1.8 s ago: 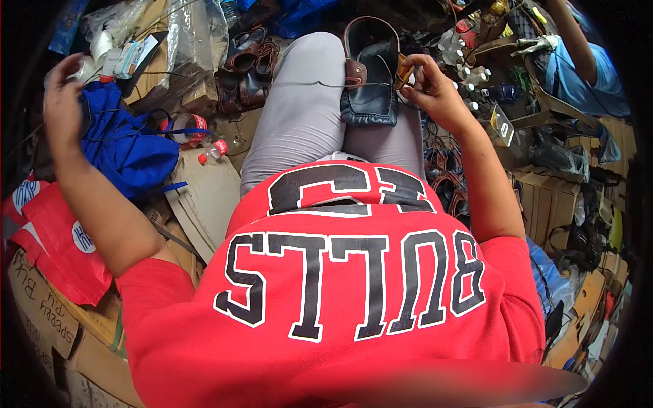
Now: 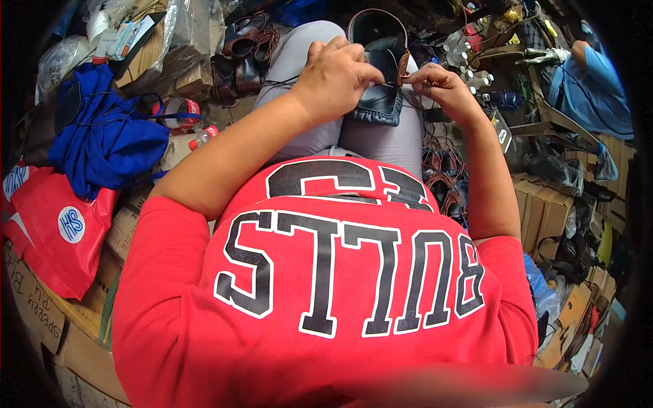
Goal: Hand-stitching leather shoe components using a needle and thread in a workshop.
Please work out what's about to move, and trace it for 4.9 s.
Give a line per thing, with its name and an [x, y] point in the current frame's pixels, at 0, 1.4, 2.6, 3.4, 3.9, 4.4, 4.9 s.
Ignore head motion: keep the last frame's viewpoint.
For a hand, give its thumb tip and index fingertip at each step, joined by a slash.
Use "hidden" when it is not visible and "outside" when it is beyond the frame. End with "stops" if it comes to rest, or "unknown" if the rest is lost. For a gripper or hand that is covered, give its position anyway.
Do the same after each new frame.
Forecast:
needle with dark thread: [388, 84] [394, 80] [387, 85] [395, 80] [391, 82] [390, 85] [403, 84]
left hand: [365, 82]/[377, 81] [371, 76]/[383, 76] [364, 99]/[367, 89] [374, 79]/[379, 76] [375, 87]/[375, 77] [374, 84]/[380, 79] [360, 83]/[361, 80]
right hand: [419, 90]/[405, 80] [417, 85]/[408, 82] [412, 100]/[402, 86] [406, 96]/[397, 81] [403, 94]/[395, 80] [393, 92]/[395, 88] [411, 90]/[409, 86]

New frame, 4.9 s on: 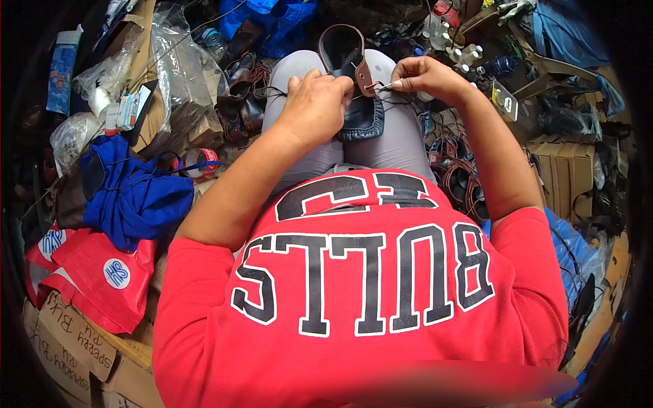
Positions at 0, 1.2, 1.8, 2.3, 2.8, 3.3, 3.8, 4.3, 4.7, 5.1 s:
needle with dark thread: [386, 87] [382, 92] [388, 94] [396, 94] [408, 98] [384, 94] [386, 94] [379, 91] [376, 90] [371, 87]
left hand: [344, 100]/[344, 97] [336, 107]/[343, 104] [341, 99]/[353, 108] [102, 116]/[102, 107] [370, 62]/[358, 60] [366, 90]/[362, 74] [345, 90]/[362, 76] [366, 94]/[368, 81] [363, 97]/[372, 92] [365, 86]/[369, 73]
right hand: [394, 90]/[393, 87] [406, 92]/[398, 87] [444, 46]/[433, 53] [503, 142]/[508, 140] [434, 110]/[431, 104] [394, 97]/[391, 91] [395, 99]/[391, 93] [391, 106]/[386, 98] [393, 105]/[385, 101] [387, 92]/[381, 92]

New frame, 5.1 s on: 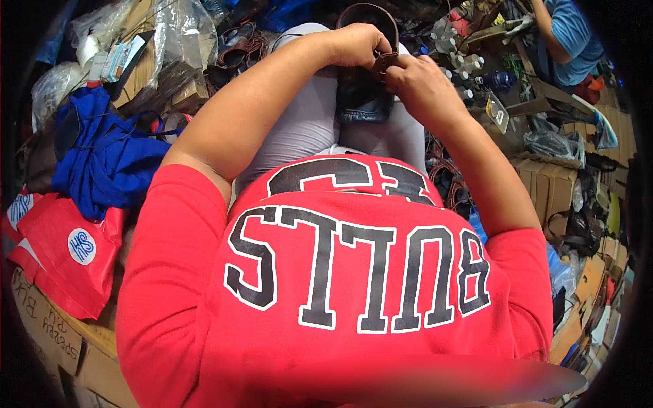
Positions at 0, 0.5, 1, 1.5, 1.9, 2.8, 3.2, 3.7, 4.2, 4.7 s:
needle with dark thread: [384, 73] [402, 88] [411, 96] [408, 95] [392, 87] [393, 85] [393, 85] [397, 84] [385, 78] [385, 79]
left hand: [375, 72]/[381, 61] [306, 117]/[316, 97] outside/[311, 10] [248, 8]/[247, 28] [385, 75]/[377, 46] [371, 70]/[362, 61] [361, 75]/[361, 63] [355, 72]/[380, 59] [362, 71]/[376, 65] [363, 76]/[372, 74]
right hand: [399, 82]/[392, 81] [537, 115]/[519, 80] [428, 120]/[425, 123] [462, 127]/[449, 124] [401, 89]/[410, 89] [406, 94]/[403, 87] [406, 90]/[403, 86] [405, 90]/[399, 62] [401, 92]/[393, 60] [409, 93]/[405, 69]

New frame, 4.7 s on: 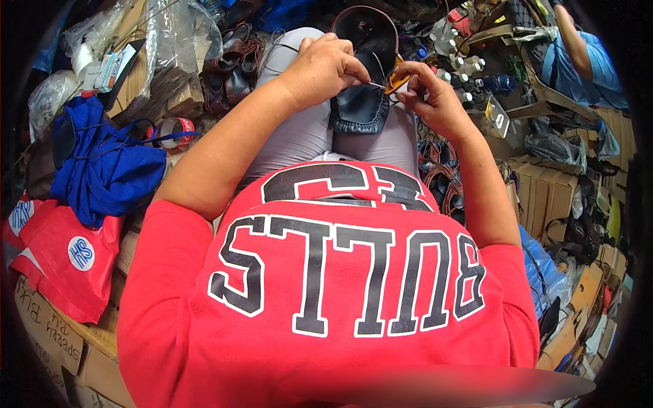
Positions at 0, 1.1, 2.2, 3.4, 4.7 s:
black and brown leather shoe upper: [364, 71] [361, 70] [357, 70] [350, 72] [351, 37]
needle with dark thread: [377, 85] [393, 91] [381, 85] [404, 98] [411, 70]
left hand: [353, 82]/[363, 79] [370, 92]/[372, 77] [352, 91]/[359, 88] [96, 125]/[85, 148] outside
right hand: [401, 100]/[397, 74] [405, 99]/[404, 88] [397, 81]/[384, 80] [507, 130]/[512, 140] [424, 84]/[428, 70]

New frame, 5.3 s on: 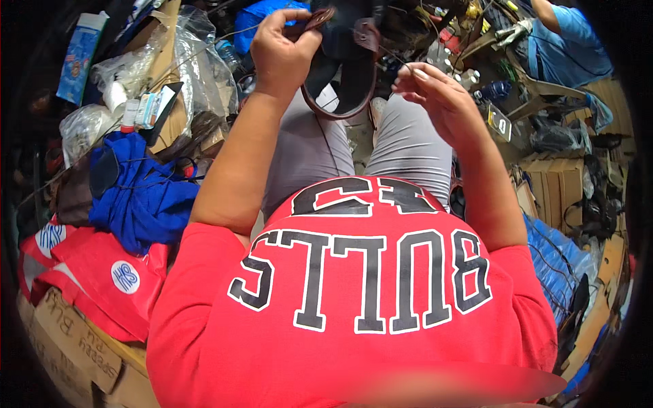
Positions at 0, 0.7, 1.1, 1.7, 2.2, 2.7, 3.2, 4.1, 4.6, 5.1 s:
black and brown leather shoe upper: [343, 51] [263, 33] [247, 73] [313, 132] [310, 131] [313, 132] [312, 136] [319, 132] [344, 86] [349, 87]
needle with dark thread: [396, 58] [462, 96] [437, 82] [404, 137] [326, 100] [325, 99] [317, 95] [332, 96] [355, 86] [357, 93]
left hand: [312, 29]/[312, 16] [228, 5]/outside [215, 59]/[218, 51] [299, 104]/[300, 104] [297, 97]/[299, 100] [299, 94]/[301, 99] [300, 96]/[307, 93] [315, 98]/[318, 94] [325, 86]/[328, 68] [329, 97]/[335, 76]
right hand: [419, 74]/[403, 75] [527, 191]/[521, 190] [558, 188]/[555, 185] [434, 94]/[423, 74] [333, 102]/[330, 97] [335, 103]/[332, 98] [340, 109]/[314, 97] [347, 96]/[340, 98] [348, 82]/[343, 75] [351, 91]/[344, 82]

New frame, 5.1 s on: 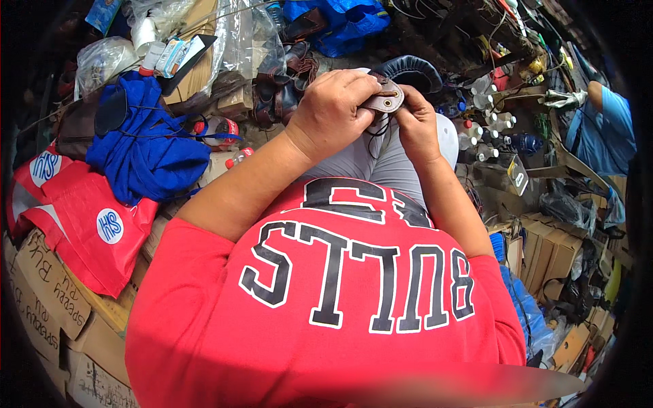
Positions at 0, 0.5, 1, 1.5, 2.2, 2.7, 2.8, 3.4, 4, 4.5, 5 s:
black and brown leather shoe upper: [386, 94] [382, 90] [385, 87] [346, 81] [324, 78] [319, 77] [312, 73] [317, 83] [315, 82] [332, 87] [342, 86]
needle with dark thread: [393, 106] [390, 100] [384, 91] [383, 89] [364, 85] [362, 91] [374, 105] [377, 96] [410, 158] [365, 69] [369, 72]
left hand: [363, 103]/[377, 85] [360, 99]/[374, 81] [355, 93]/[374, 79] [348, 75]/[372, 73] [343, 78]/[339, 56] [334, 81]/[327, 68] [328, 77]/[319, 67] [339, 84]/[340, 81] [339, 83]/[335, 77] [362, 63]/[361, 71] [373, 53]/[366, 64]
right hand: [387, 102]/[383, 90] [390, 98]/[388, 88] [387, 89]/[385, 77] [400, 99]/[397, 91] [379, 101]/[374, 99] [390, 111]/[382, 107] [412, 124]/[406, 121] [419, 89]/[415, 95] [481, 219]/[476, 218] [365, 85]/[368, 71] [368, 75]/[370, 62]

